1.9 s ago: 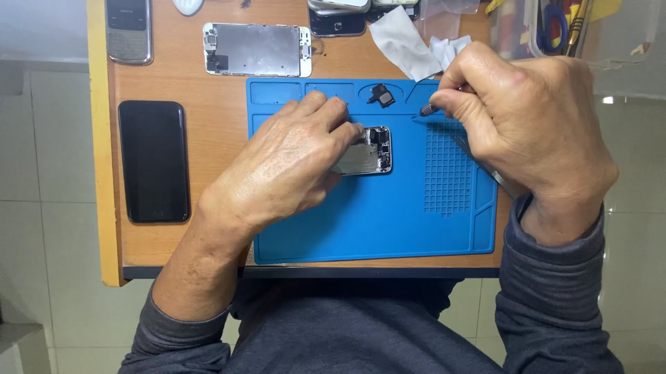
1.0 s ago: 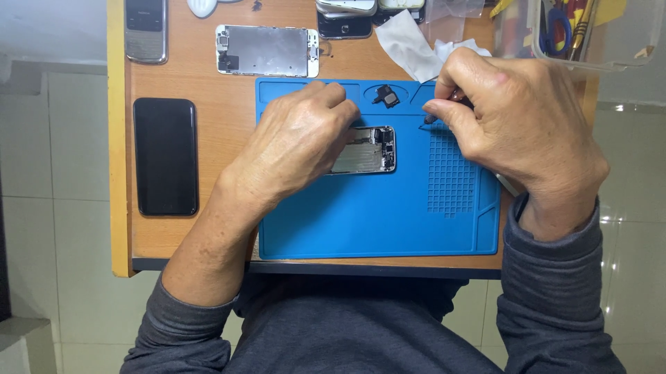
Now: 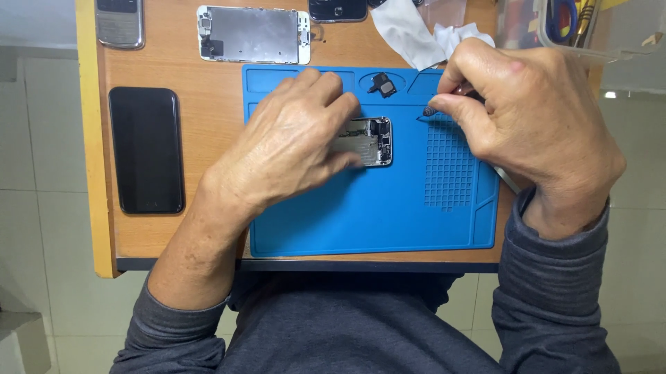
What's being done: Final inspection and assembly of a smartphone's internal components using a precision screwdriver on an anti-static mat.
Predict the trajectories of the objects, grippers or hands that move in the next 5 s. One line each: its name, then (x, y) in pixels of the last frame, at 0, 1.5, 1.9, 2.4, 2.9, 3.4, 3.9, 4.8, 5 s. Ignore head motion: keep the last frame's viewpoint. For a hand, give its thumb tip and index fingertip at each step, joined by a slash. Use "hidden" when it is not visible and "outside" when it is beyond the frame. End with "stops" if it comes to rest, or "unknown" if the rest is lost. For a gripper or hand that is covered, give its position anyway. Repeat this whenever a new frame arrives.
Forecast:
copper-red precision screwdriver: (452, 98) (443, 87) (443, 87) (443, 87) (442, 85) (440, 89) stops
left hand: (359, 163)/(342, 118) (298, 117)/(278, 111) (295, 114)/(272, 111) (287, 103)/(257, 100) (288, 109)/(257, 98) (282, 108)/(259, 98) stops
right hand: (432, 99)/(454, 95) (426, 93)/(446, 79) (425, 89)/(445, 78) (425, 87)/(446, 76) (432, 81)/(451, 79) (419, 85)/(449, 85) (415, 92)/(446, 90) stops

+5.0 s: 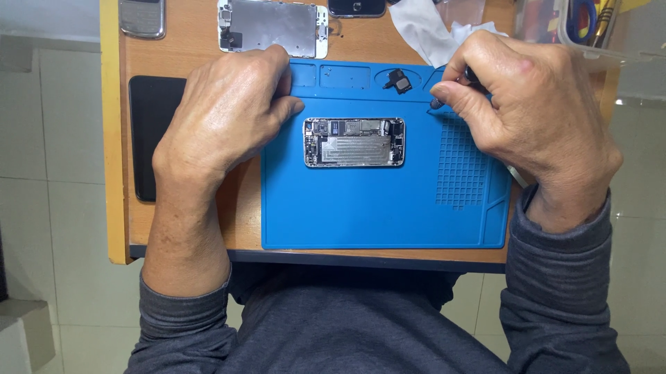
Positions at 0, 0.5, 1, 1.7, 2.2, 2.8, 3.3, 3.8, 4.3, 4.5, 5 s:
copper-red precision screwdriver: (456, 88) (460, 90) (459, 87) (441, 106) (437, 106) (435, 108) (419, 119) (414, 121) (418, 117) (427, 111) (421, 114)
left hand: (297, 103)/(276, 92) (297, 102)/(275, 91) (298, 99)/(276, 91) (314, 113)/(278, 93) stops
right hand: (432, 85)/(460, 87) (431, 91)/(460, 83) (429, 87)/(462, 84) (415, 112)/(440, 102) (411, 112)/(435, 104) (409, 113)/(436, 107) (395, 117)/(425, 119) (390, 117)/(429, 116) (409, 101)/(424, 102) (407, 109)/(437, 91) (405, 100)/(414, 86)

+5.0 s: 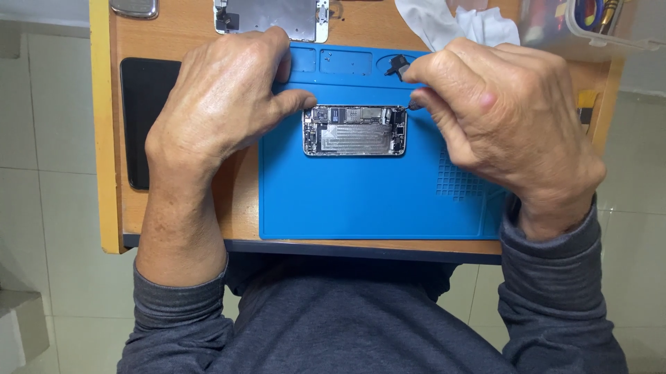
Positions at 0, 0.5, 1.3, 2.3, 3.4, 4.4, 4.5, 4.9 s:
copper-red precision screwdriver: (424, 101) (425, 100) (424, 101) (438, 95) (443, 94) (442, 94) (443, 94) (429, 100)
right hand: (407, 86)/(417, 72) (420, 88)/(415, 64) (419, 81)/(414, 68) (418, 91)/(417, 49) (443, 83)/(420, 46) (444, 83)/(419, 50) (446, 85)/(419, 48) (417, 89)/(415, 65)

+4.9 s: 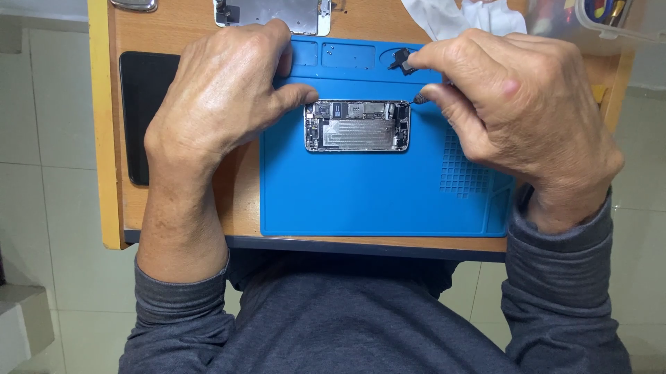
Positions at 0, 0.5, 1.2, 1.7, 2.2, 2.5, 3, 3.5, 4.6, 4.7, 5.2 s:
copper-red precision screwdriver: (433, 93) (434, 94) (437, 94) (453, 86) (446, 93) (443, 91) (443, 92) (442, 91) (449, 88) (450, 88) (454, 63)
right hand: (421, 83)/(419, 57) (425, 82)/(419, 60) (429, 84)/(421, 64) (446, 81)/(451, 70) (431, 97)/(442, 86) (427, 80)/(439, 67) (433, 82)/(435, 63) (422, 81)/(441, 55) (449, 77)/(434, 50) (454, 75)/(439, 50) (458, 51)/(447, 36)

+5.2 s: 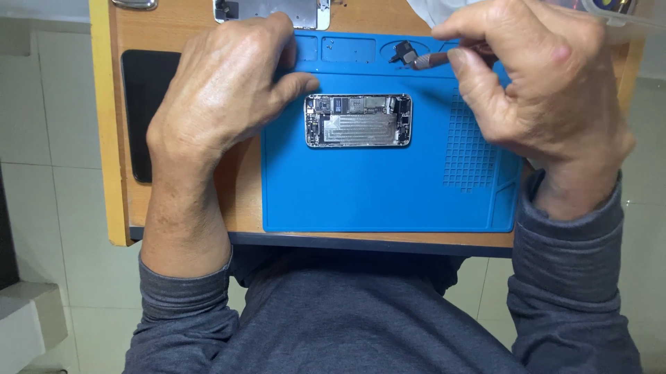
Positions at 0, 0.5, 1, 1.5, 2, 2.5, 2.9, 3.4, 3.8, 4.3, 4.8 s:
copper-red precision screwdriver: (455, 55) (447, 28) (432, 28) (432, 32) (468, 34) (468, 64) (464, 68) (460, 69) stops
left hand: (314, 80)/(280, 65) (311, 69)/(294, 54) (328, 64)/(330, 45) (360, 79)/(363, 43) (367, 81)/(360, 44) (372, 143)/(356, 87) (367, 142)/(359, 92) (309, 60)/(291, 55) (311, 82)/(295, 75) (286, 61)/(288, 61) (287, 63)/(290, 60)
right hand: (459, 42)/(447, 27) (446, 6)/(448, 15) (434, 7)/(435, 19) (431, 8)/(434, 22) (468, 3)/(471, 37) (449, 57)/(456, 64) (446, 62)/(459, 72) (452, 68)/(456, 69) (446, 68)/(455, 65) (453, 67)/(455, 69) (452, 68)/(454, 68)

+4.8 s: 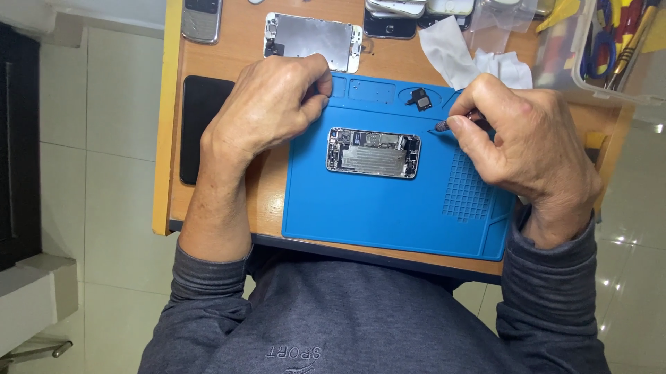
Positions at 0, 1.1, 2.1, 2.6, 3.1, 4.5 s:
copper-red precision screwdriver: (461, 121) (471, 102) (427, 93) (425, 93) (424, 93) (436, 89)
left hand: (318, 97)/(320, 94) (309, 94)/(319, 97) (332, 81)/(321, 79) (333, 78)/(323, 69) (333, 72)/(325, 72) (360, 85)/(360, 91)
right hand: (457, 118)/(458, 118) (464, 95)/(478, 94) (425, 92)/(432, 84) (424, 94)/(431, 84) (425, 92)/(433, 83) (440, 88)/(445, 81)

